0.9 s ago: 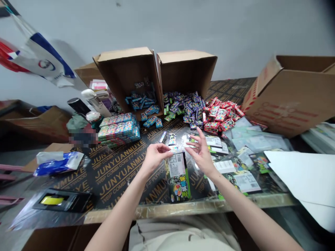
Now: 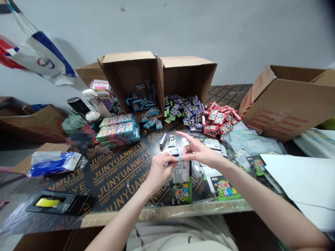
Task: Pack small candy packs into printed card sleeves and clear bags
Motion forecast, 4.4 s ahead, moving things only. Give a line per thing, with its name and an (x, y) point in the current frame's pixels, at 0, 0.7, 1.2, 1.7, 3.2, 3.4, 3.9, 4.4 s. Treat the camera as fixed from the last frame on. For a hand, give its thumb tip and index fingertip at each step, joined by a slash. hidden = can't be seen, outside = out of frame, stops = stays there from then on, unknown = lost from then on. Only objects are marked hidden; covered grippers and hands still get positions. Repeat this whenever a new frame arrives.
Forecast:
filled printed candy sleeve in clear bag: (181, 181) (180, 180) (176, 155) (174, 181) (173, 181) (157, 166) (118, 152) (120, 151)
green and black printed sleeve in clear bag: (207, 144) (207, 144) (207, 144) (207, 144) (207, 144) (207, 144) (200, 146) (170, 175)
left hand: (177, 163)/(180, 163) (178, 162)/(177, 160) (157, 165)/(157, 163) (174, 162)/(175, 162) (175, 170)/(172, 164) (153, 166)/(152, 158) (135, 160)/(137, 151) (171, 169)/(181, 163)
right hand: (182, 157)/(178, 132) (178, 153)/(182, 130) (192, 149)/(199, 137) (180, 158)/(180, 147) (174, 154)/(176, 151) (190, 145)/(192, 135) (207, 141)/(200, 136) (178, 163)/(177, 149)

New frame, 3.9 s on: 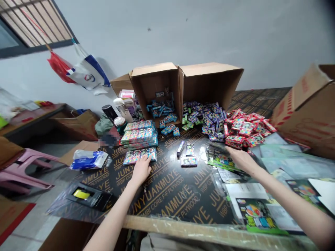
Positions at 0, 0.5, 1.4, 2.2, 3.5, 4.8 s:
green and black printed sleeve in clear bag: (224, 158) (196, 191) (200, 207) (207, 182) (213, 202) (166, 191)
left hand: (154, 165)/(156, 156) (194, 183)/(204, 177) (195, 183)/(197, 188) (199, 188)/(201, 180) (203, 184)/(205, 185) (146, 190)/(142, 185)
right hand: (233, 154)/(224, 147) (201, 177)/(200, 161) (205, 178)/(200, 167) (206, 175)/(202, 168) (215, 187)/(210, 185) (174, 147)/(175, 141)

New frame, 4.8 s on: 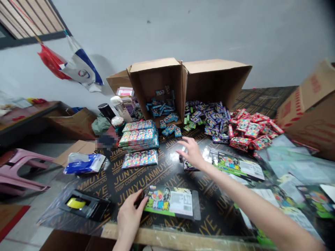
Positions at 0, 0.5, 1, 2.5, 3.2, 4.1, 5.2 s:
green and black printed sleeve in clear bag: (170, 202) hidden hidden (175, 205) (171, 199) (173, 195) (166, 199)
blue candy pack: hidden hidden hidden (209, 201) (205, 195) (198, 194) hidden
bunch of blue candy packs: (171, 125) (169, 127) (174, 137) (185, 143) stops
purple candy pack: (184, 153) (184, 153) (184, 153) (184, 153) (184, 153) (184, 153) (197, 180)
right hand: (177, 151)/(177, 144) (157, 121)/(165, 116) (163, 136)/(170, 129) (212, 219)/(200, 185) (209, 209)/(201, 181) (200, 214)/(199, 182) (198, 197)/(200, 166)

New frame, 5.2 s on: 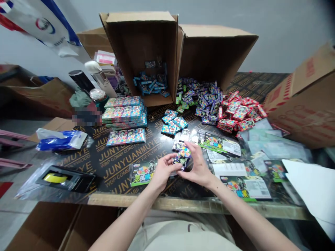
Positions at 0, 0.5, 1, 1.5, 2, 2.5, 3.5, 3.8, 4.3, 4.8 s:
green and black printed sleeve in clear bag: (149, 172) (149, 172) (156, 171) (159, 169) (159, 170) (157, 173) (159, 174) (160, 178) stops
purple candy pack: (182, 157) (182, 181) (184, 169) hidden hidden hidden hidden hidden hidden hidden
purple candy pack: hidden hidden hidden hidden (201, 110) (193, 127) (191, 119) stops
red candy pack: hidden hidden hidden hidden hidden hidden (228, 121) (205, 144) (194, 158) (187, 165)
left hand: (181, 165)/(177, 154) (187, 174)/(182, 153) (167, 181)/(169, 152) (168, 176)/(166, 149) (172, 181)/(183, 164) (174, 181)/(180, 168) (179, 181)/(182, 157) (195, 161)/(192, 153) (192, 164)/(193, 164) (185, 165)/(185, 166)
right hand: (181, 170)/(186, 143) (188, 193)/(183, 158) (187, 180)/(184, 155) (188, 159)/(188, 143) (194, 112)/(194, 106) (196, 124)/(195, 119) (225, 116)/(226, 115) (210, 133)/(206, 132) (195, 173)/(200, 142) (191, 181)/(191, 150)

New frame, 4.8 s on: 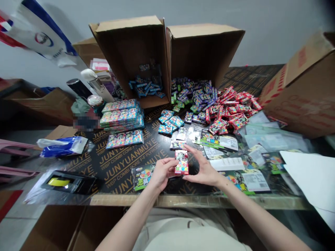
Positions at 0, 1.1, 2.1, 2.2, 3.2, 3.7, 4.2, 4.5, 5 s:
green and black printed sleeve in clear bag: (152, 175) (156, 171) (160, 168) (159, 168) (159, 169) (159, 169) (159, 169) (161, 167) (164, 161)
green candy pack: hidden hidden (177, 106) (177, 106) (190, 169) (193, 168) (197, 169) (191, 163) (180, 153)
left hand: (180, 162)/(180, 162) (169, 182)/(168, 154) (171, 179)/(170, 155) (171, 179)/(170, 155) unknown
right hand: (185, 177)/(185, 147) (190, 170)/(186, 151) (174, 109)/(182, 105) (172, 107)/(182, 103) (201, 172)/(195, 158) (186, 180)/(196, 155) (197, 178)/(198, 155) (195, 172)/(190, 150) (186, 165)/(192, 139)

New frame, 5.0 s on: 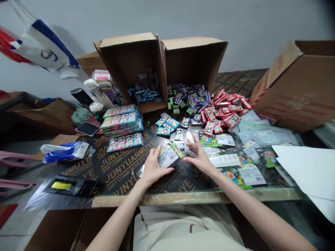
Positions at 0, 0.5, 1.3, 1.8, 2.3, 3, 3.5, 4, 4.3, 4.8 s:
green and black printed sleeve in clear bag: (163, 160) (185, 166) (186, 169) (186, 169) (187, 170) (185, 172) (178, 166) (159, 166) (167, 164) (183, 168)
white sticker sheet strip: (225, 160) (225, 160) (225, 160) (225, 160) (225, 160) (225, 160) (225, 160) (225, 160) (218, 160) (210, 162)
left hand: (172, 168)/(163, 144) (173, 147)/(178, 150) (183, 150)/(180, 150) (180, 154)/(187, 152) (180, 154)/(187, 152) (178, 158)/(180, 160) (169, 153)/(170, 148) (171, 178)/(174, 163) (176, 161)/(176, 151) (180, 159)/(180, 150)
right hand: (184, 161)/(188, 137) (192, 139)/(192, 133) (192, 148)/(190, 148) (218, 149)/(215, 145) (222, 156)/(221, 159) (181, 150)/(186, 152) (198, 135)/(197, 129) (225, 158)/(223, 158) (227, 156)/(225, 158) (204, 149)/(206, 133)

